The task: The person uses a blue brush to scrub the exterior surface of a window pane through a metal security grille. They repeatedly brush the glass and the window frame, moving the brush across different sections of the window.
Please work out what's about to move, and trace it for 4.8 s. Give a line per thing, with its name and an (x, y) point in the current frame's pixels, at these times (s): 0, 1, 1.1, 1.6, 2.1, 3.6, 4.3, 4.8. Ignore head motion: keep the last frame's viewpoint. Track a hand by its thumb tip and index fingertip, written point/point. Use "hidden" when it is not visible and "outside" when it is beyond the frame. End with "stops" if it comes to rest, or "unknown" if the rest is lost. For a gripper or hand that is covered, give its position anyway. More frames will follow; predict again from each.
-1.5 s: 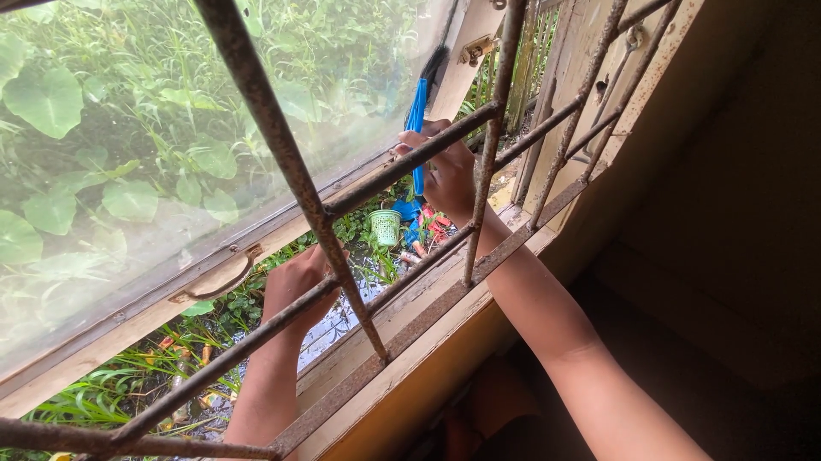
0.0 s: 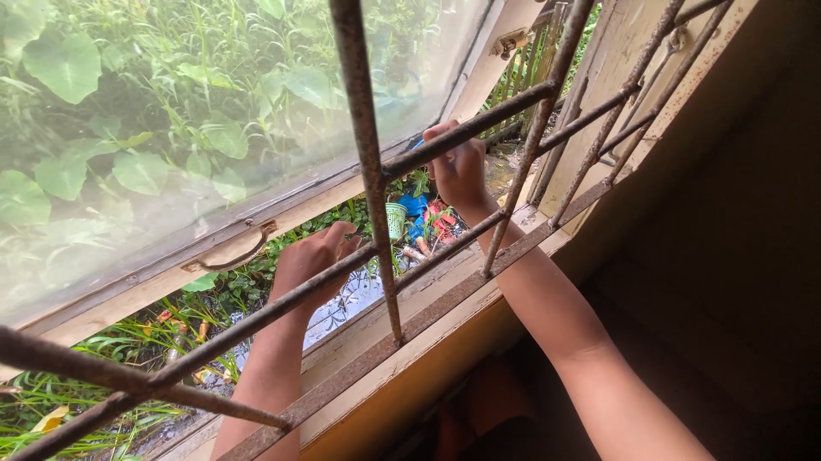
blue hand brush with black bristles: (422, 146) (366, 224) (362, 230) (325, 304) (224, 352) (243, 267) (254, 250) (232, 273)
left hand: (356, 242)/(351, 233) (371, 233)/(343, 190) (354, 238)/(345, 219) (289, 313)/(287, 310) (206, 326)/(204, 329) (141, 331)/(131, 357) (259, 257)/(230, 255) (233, 268)/(186, 284)
right hand: (430, 134)/(427, 151) (372, 226)/(351, 209) (366, 232)/(348, 223) (346, 310)/(328, 297) (259, 356)/(239, 350) (257, 289)/(240, 277) (261, 292)/(232, 253) (287, 297)/(230, 279)

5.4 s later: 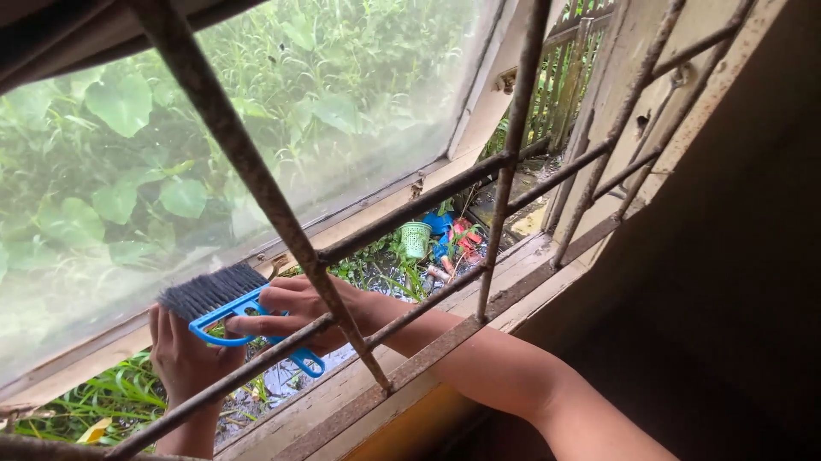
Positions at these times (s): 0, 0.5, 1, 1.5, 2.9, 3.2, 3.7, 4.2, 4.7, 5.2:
blue hand brush with black bristles: (233, 310) (240, 304) (241, 307) (264, 288) (463, 134) (482, 102) (466, 106) (454, 157) (427, 202) (343, 264)
left hand: (231, 318)/(199, 305) (237, 315)/(206, 297) (236, 314)/(212, 296) (244, 305)/(234, 309) (258, 296)/(257, 297) (257, 297)/(256, 297) (261, 300)/(256, 299) (261, 304)/(252, 306) (266, 306)/(264, 302) (261, 302)/(257, 296)
right hand: (263, 339)/(238, 327) (261, 362)/(236, 322) (267, 341)/(241, 321) (273, 311)/(264, 296) (444, 147)/(456, 141) (443, 122)/(446, 112) (439, 108)/(434, 85) (432, 156)/(427, 150) (404, 189)/(414, 170) (359, 293)/(338, 287)

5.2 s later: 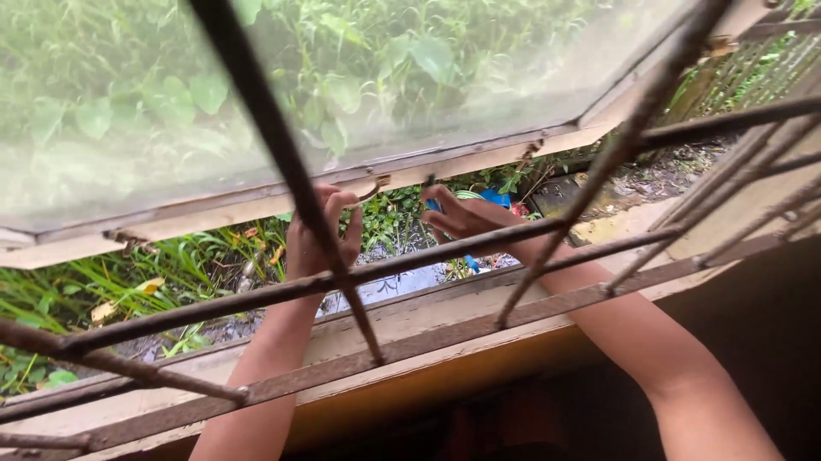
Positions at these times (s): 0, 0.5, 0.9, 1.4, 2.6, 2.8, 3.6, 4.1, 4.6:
blue hand brush with black bristles: (435, 202) (463, 197) (617, 127) (577, 146) (509, 189) (496, 213) (524, 154) (548, 150) (534, 161)
right hand: (440, 235)/(425, 222) (461, 207)/(447, 195) (621, 113)/(625, 111) (585, 136)/(585, 139) (490, 193)/(495, 188) (474, 217)/(456, 207) (524, 157)/(518, 149) (545, 136)/(546, 134) (517, 159)/(517, 155)

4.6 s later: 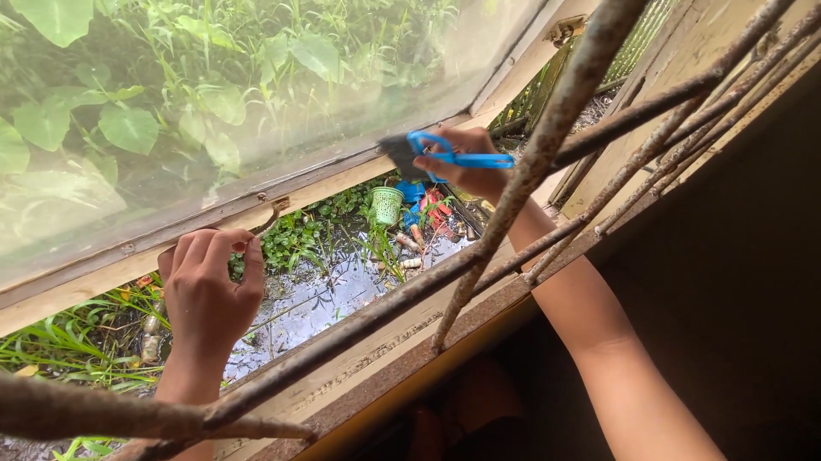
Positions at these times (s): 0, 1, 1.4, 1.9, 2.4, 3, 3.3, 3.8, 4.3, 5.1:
blue hand brush with black bristles: (434, 155) (405, 182) (405, 172) (435, 149) (469, 125) (506, 111) (466, 136) (409, 182) (357, 254) (342, 260)
left hand: (250, 242)/(251, 242) (249, 244)/(252, 239) (251, 242)/(252, 240) (252, 245)/(252, 245) (254, 244)/(254, 244) (276, 251)/(273, 247) (279, 250)/(276, 246) (292, 250)/(280, 236) (335, 264)/(337, 239) (324, 270)/(332, 255)
right hand: (416, 157)/(416, 152) (403, 177)/(389, 164) (399, 169)/(393, 158) (420, 147)/(416, 143) (456, 123)/(459, 124) (498, 100)/(501, 77) (448, 121)/(452, 103) (396, 163)/(384, 161) (358, 247)/(344, 241) (357, 241)/(353, 240)

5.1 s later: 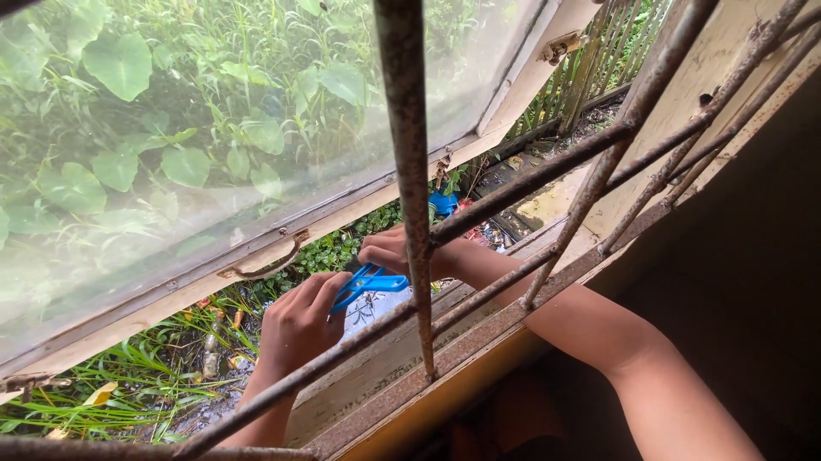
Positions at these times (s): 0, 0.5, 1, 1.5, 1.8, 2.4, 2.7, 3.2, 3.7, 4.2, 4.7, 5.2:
blue hand brush with black bristles: (359, 284) (352, 288) (352, 291) (276, 273) (266, 282) (204, 326) (139, 349) (117, 365) (103, 372) outside outside outside
left hand: (342, 295)/(348, 281) (340, 297)/(342, 281) (327, 296)/(342, 279) (257, 279)/(265, 267) (247, 288)/(253, 279) (181, 321)/(184, 330) (105, 349)/(102, 364) (101, 365)/(100, 357) (79, 381)/(76, 362) outside outside outside
right hand: (374, 265)/(370, 264) (365, 271)/(365, 268) (360, 277)/(358, 272) (369, 253)/(353, 235) (383, 247)/(371, 242) (386, 246)/(382, 248) (377, 258)/(377, 262) (352, 302)/(348, 304) (240, 311)/(240, 306) (263, 304)/(264, 297) (272, 299)/(262, 290) (266, 305)/(265, 292)

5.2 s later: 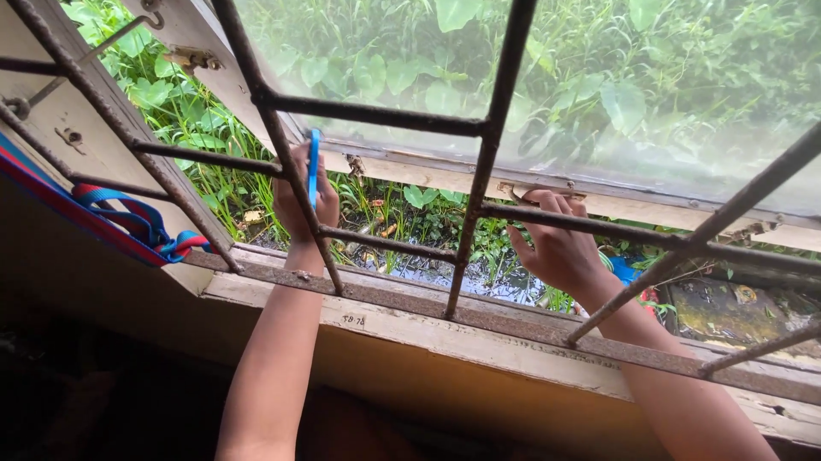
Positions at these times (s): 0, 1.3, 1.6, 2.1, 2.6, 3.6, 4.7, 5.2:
blue hand brush with black bristles: (313, 166) (297, 192) (301, 161) (366, 179) (464, 202) (544, 221) (555, 225) (560, 225)
left hand: (314, 155)/(312, 144) (296, 162)/(278, 145) (311, 165)/(297, 149) (366, 176)/(362, 156) (454, 202)/(473, 182) (549, 219)/(575, 195) (545, 213)/(560, 183) (546, 215)/(554, 177)
right hand: (511, 230)/(518, 220) (510, 236)/(516, 225) (509, 238)/(513, 225) (511, 237)/(516, 225) (526, 229)/(526, 221) (582, 207)/(589, 195) (573, 211)/(572, 205) (557, 221)/(557, 210)

